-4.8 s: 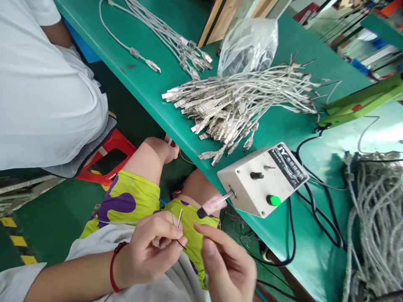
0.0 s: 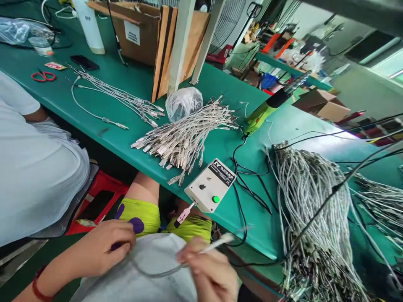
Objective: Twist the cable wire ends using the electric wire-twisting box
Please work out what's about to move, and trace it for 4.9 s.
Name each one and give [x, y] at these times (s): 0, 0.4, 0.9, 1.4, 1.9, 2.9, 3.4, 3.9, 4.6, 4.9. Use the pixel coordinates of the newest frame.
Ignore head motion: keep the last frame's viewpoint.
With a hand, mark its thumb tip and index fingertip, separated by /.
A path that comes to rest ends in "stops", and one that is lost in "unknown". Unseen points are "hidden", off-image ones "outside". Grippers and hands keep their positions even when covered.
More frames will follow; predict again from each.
silver USB cable: [165, 273] [119, 241] [168, 233] [162, 232] [153, 226] [154, 221] [155, 222] [151, 220] [155, 239] [155, 235]
pink clip of the wire twister: [183, 216] [183, 216] [183, 216] [181, 214] [173, 205] stops
left hand: [134, 240]/[129, 248] [166, 232]/[168, 244] [170, 234]/[168, 241] [168, 229]/[160, 235] [162, 223]/[157, 225] [165, 217]/[156, 223] [166, 217]/[157, 225] [159, 217]/[150, 225] [162, 240]/[159, 239] [162, 237]/[158, 234]
right hand: [200, 259]/[185, 247] [152, 268]/[134, 275] [174, 231]/[172, 235] [180, 212]/[175, 211] [177, 197]/[169, 199] [178, 199]/[174, 199] [186, 219]/[187, 214] [187, 230]/[188, 217] [163, 228]/[160, 235] [165, 225]/[161, 234]

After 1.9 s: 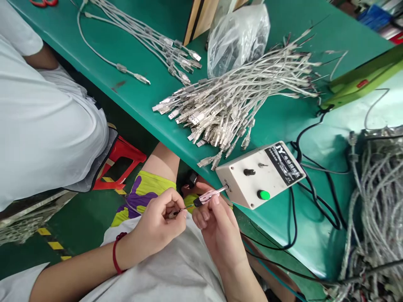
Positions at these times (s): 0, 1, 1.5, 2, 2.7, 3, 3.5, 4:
silver USB cable: [175, 213] [177, 208] [178, 209] [174, 208] [178, 233] [178, 227] [175, 214] [177, 210]
left hand: [186, 212]/[180, 213] [190, 205]/[178, 211] [191, 207]/[180, 213] [184, 208]/[173, 214] [187, 236]/[184, 236] [186, 230]/[182, 229] [186, 213]/[180, 214] [187, 209]/[181, 211]
right hand: [212, 189]/[197, 185] [212, 191]/[204, 187] [220, 215]/[218, 207] [218, 228]/[221, 214] [189, 223]/[184, 227] [192, 221]/[184, 225] [214, 192]/[196, 208] [220, 190]/[201, 186]

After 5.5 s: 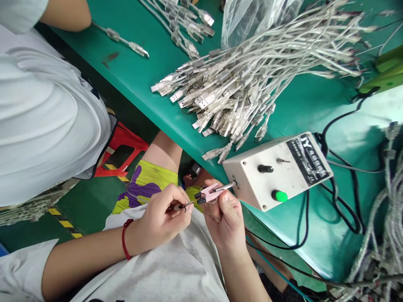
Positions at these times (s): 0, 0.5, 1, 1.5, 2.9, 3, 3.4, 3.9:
silver USB cable: [180, 206] [179, 205] [171, 210] [184, 228] [184, 224] [183, 224] [178, 218] [177, 206]
left hand: [191, 207]/[183, 208] [189, 205]/[181, 208] [184, 209]/[176, 214] [186, 230]/[192, 236] [185, 224]/[190, 230] [184, 224]/[190, 230] [180, 220]/[184, 223] [184, 207]/[181, 208]
right hand: [223, 187]/[202, 181] [253, 215]/[257, 193] [213, 229]/[208, 219] [198, 219]/[191, 224] [198, 210]/[188, 214] [197, 209]/[187, 215] [215, 195]/[201, 224] [221, 187]/[207, 183]

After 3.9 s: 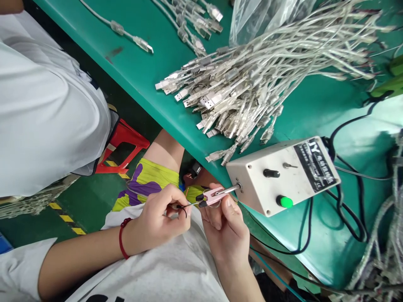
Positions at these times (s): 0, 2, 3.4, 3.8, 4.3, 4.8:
silver USB cable: [179, 207] [178, 228] [177, 207] [181, 205] [181, 205] [172, 210]
left hand: [185, 209]/[183, 209] [185, 227]/[182, 232] [185, 209]/[180, 210] [188, 206]/[184, 207] [189, 208]/[186, 209] [182, 211]/[177, 215]

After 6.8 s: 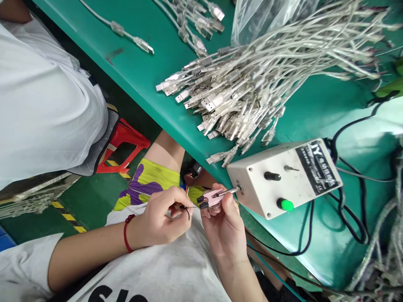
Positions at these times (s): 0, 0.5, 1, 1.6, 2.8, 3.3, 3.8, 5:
silver USB cable: [183, 207] [184, 209] [174, 224] [182, 236] [182, 208] [182, 211] [177, 223] [194, 235]
left hand: [188, 210]/[187, 211] [187, 210]/[189, 213] [180, 222]/[181, 230] [186, 236]/[194, 248] [189, 206]/[192, 211] [189, 209]/[191, 217] [182, 221]/[184, 230] [193, 235]/[178, 222]

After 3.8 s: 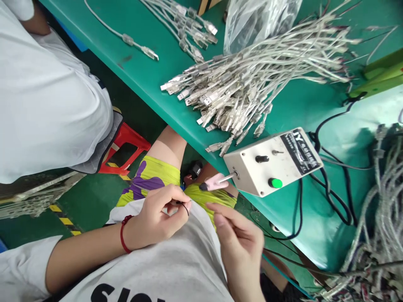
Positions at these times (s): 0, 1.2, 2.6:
silver USB cable: [180, 203] [196, 210] [195, 215]
left hand: [185, 203]/[187, 207] [196, 208]/[182, 199] [193, 212]/[179, 214]
right hand: [214, 214]/[208, 206] [202, 206]/[199, 212] [195, 218]/[196, 217]

